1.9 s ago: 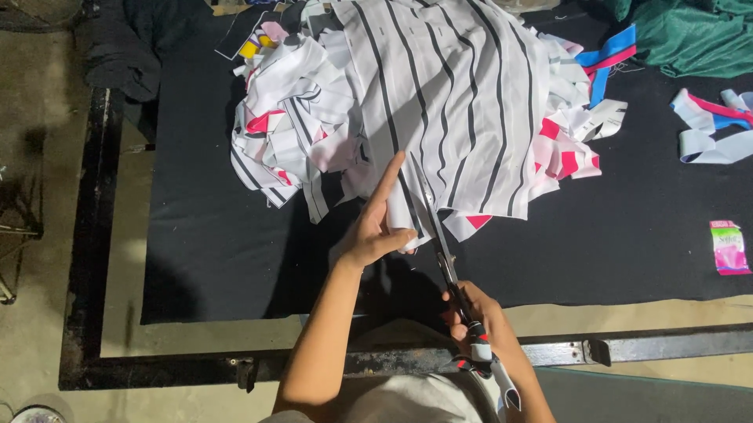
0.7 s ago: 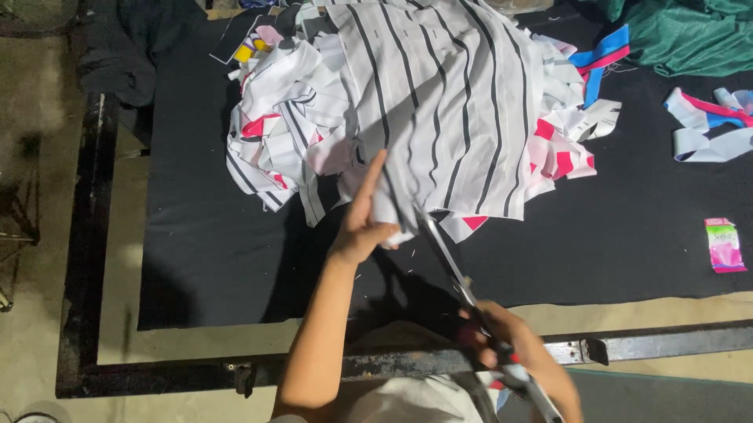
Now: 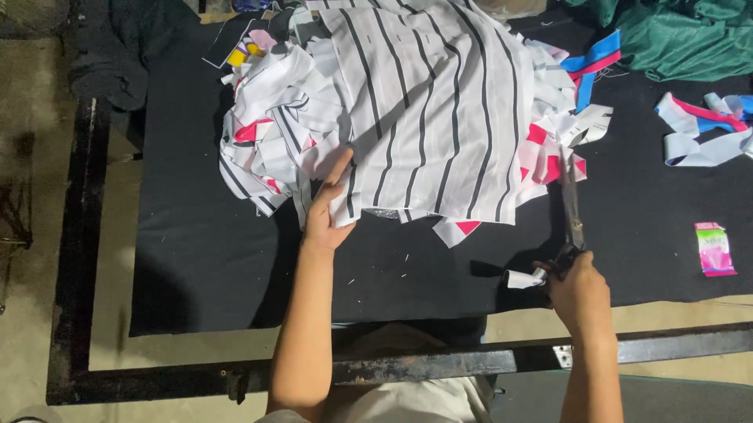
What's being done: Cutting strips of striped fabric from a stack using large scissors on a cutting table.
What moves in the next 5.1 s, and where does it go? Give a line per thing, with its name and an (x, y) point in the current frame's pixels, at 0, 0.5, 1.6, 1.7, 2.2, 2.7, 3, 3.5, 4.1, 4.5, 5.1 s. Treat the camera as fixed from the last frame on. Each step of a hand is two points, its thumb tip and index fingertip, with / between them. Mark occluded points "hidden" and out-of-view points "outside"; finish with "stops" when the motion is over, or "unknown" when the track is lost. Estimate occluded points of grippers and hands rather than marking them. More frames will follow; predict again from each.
large tailor scissors: (574, 229) (596, 274) stops
white fabric with black stripes: (426, 115) (428, 108) (427, 126) (422, 138) outside (417, 118) (413, 111) (414, 113) (419, 115) (416, 118) (422, 107)
left hand: (346, 186)/(351, 149) (346, 174)/(347, 153) (371, 216)/(374, 223) (373, 228)/(375, 238) outside (381, 191)/(384, 195) (363, 184)/(357, 181) (372, 193)/(346, 199) (381, 188)/(371, 199) (379, 190)/(369, 201) (378, 183)/(368, 186)
right hand: (538, 266)/(571, 272) (493, 213)/(521, 214) (559, 223)/(554, 228) (563, 211)/(557, 221) outside (517, 185)/(517, 185) (517, 185)/(522, 182) (535, 196)/(555, 192) (541, 200)/(562, 196) stops

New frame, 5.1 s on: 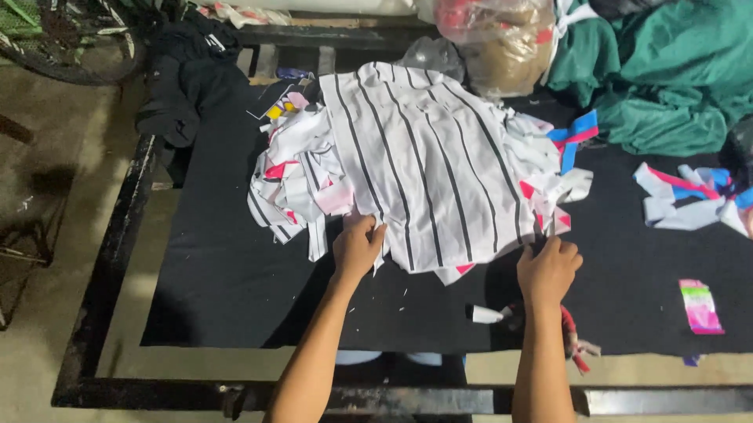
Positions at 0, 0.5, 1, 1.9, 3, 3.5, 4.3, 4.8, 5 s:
large tailor scissors: (564, 313) (564, 313) (564, 313) (564, 313) (537, 280) (538, 278) (527, 285) (503, 282) (497, 291)
left hand: (384, 229)/(375, 232) (372, 223)/(366, 221) (373, 217)/(361, 218) (375, 214)/(377, 225) (369, 218)/(375, 215) (376, 221)/(363, 208) (372, 222)/(366, 226) (371, 220)/(373, 235) (371, 220)/(360, 234)
right hand: (529, 256)/(549, 249) (526, 254)/(547, 250) (524, 253)/(546, 250) (538, 282)/(560, 281) (541, 292)/(560, 296) (539, 313)/(554, 317) (519, 313)/(546, 324) (573, 308)/(518, 303) (575, 325)/(519, 315)

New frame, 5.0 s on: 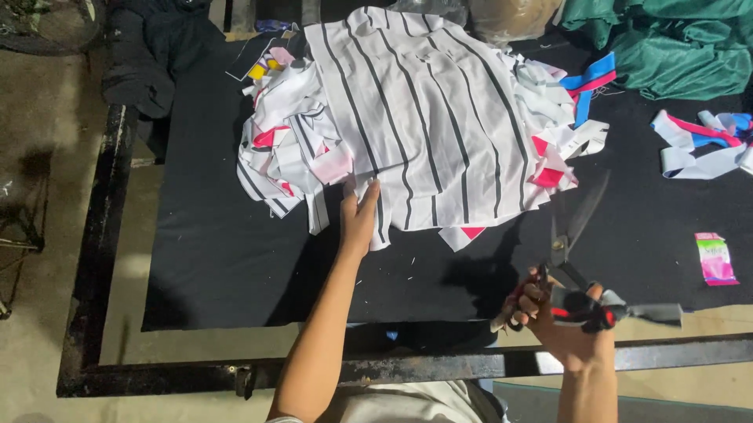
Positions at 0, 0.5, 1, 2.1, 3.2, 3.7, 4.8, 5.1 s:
large tailor scissors: (560, 250) (475, 311) (441, 316) (422, 269) (420, 265) stops
left hand: (375, 182)/(363, 198) (376, 183)/(374, 192) (384, 177)/(388, 191) (379, 190)/(390, 187) (386, 198)/(390, 186) (384, 198)/(387, 190) (374, 197)/(386, 188) (373, 197)/(386, 188)
right hand: (599, 285)/(536, 276) (515, 371)/(461, 344) (455, 350)/(442, 342) (422, 316)/(411, 293) (419, 308)/(414, 287) (426, 309)/(412, 296) stops

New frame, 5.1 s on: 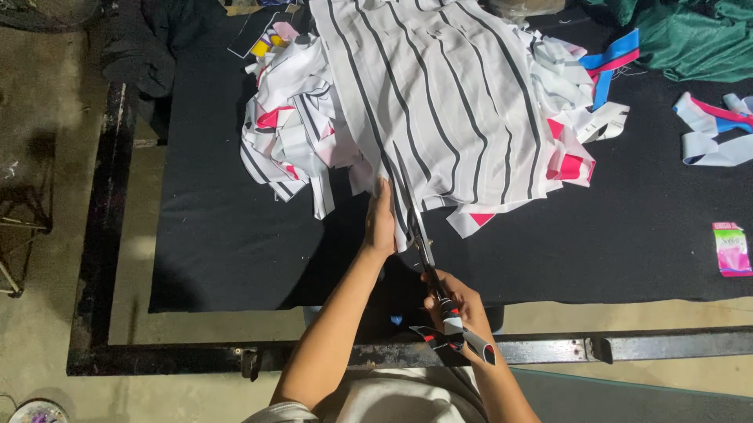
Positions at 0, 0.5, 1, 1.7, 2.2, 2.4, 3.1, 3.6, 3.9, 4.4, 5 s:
large tailor scissors: (425, 253) (425, 256) (573, 275) (554, 249) (472, 290) (452, 284) (433, 248) (426, 230) (423, 223) stops
left hand: (379, 181)/(393, 172) (380, 181)/(394, 170) (380, 177)/(395, 182) (364, 166)/(361, 162) (368, 171)/(379, 159) (370, 172)/(367, 166) (381, 176)/(383, 160) (386, 184)/(386, 174) (383, 187)/(387, 173) (385, 191)/(389, 177) (389, 190)/(391, 183)
right hand: (428, 299)/(420, 283) (429, 303)/(420, 287) (564, 320)/(567, 288) (557, 302)/(535, 275) (514, 347)/(465, 317) (477, 340)/(444, 310) (448, 317)/(427, 285) (434, 280)/(421, 264) (427, 268)/(418, 254) (426, 266)/(420, 247) (420, 263)/(420, 237)

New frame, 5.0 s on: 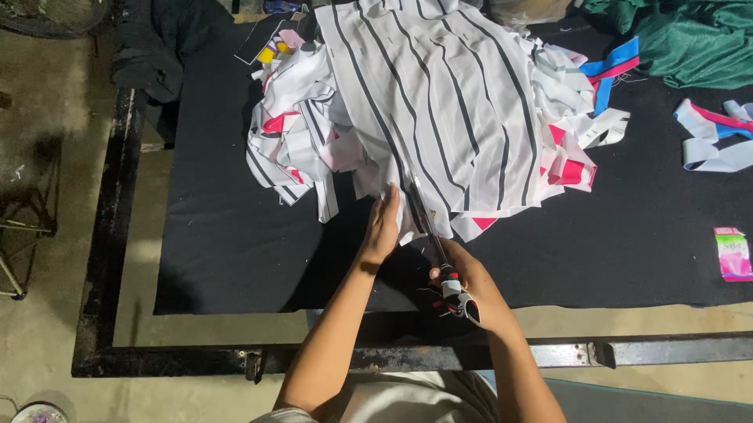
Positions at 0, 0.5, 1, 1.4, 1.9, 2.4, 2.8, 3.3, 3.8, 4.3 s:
right hand: (424, 266)/(424, 240) (422, 271)/(419, 252) (430, 267)/(419, 255) (429, 277)/(419, 266) (424, 265)/(412, 248) (422, 263)/(412, 248) (421, 263)/(410, 251) (421, 263)/(411, 254) (421, 264)/(410, 255) (420, 262)/(410, 261)

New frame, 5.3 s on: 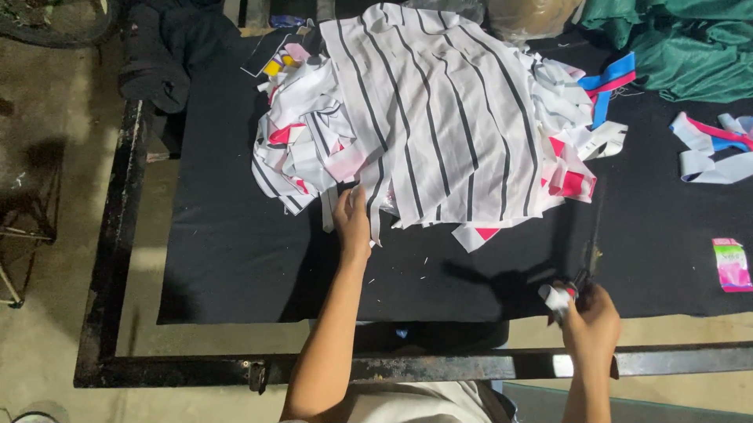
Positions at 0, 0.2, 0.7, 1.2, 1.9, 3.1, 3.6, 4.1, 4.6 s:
white fabric with black stripes: (435, 118) (435, 119) (432, 117) (435, 120) (431, 165) (456, 126) (461, 133) (450, 129) (449, 130)
left hand: (358, 188)/(354, 187) (355, 187)/(352, 185) (364, 177)/(350, 184) (386, 189)/(370, 183) (384, 242)/(373, 232) (390, 176)/(384, 170) (394, 177)/(372, 149) (391, 196)/(396, 170) (391, 201)/(394, 171)
right hand: (561, 288)/(567, 296) (552, 282)/(577, 290) (498, 210)/(523, 202) (538, 212)/(541, 211) (504, 244)/(495, 225) (544, 186)/(572, 172) (440, 233)/(443, 209) (476, 200)/(474, 194) (479, 206)/(465, 212)

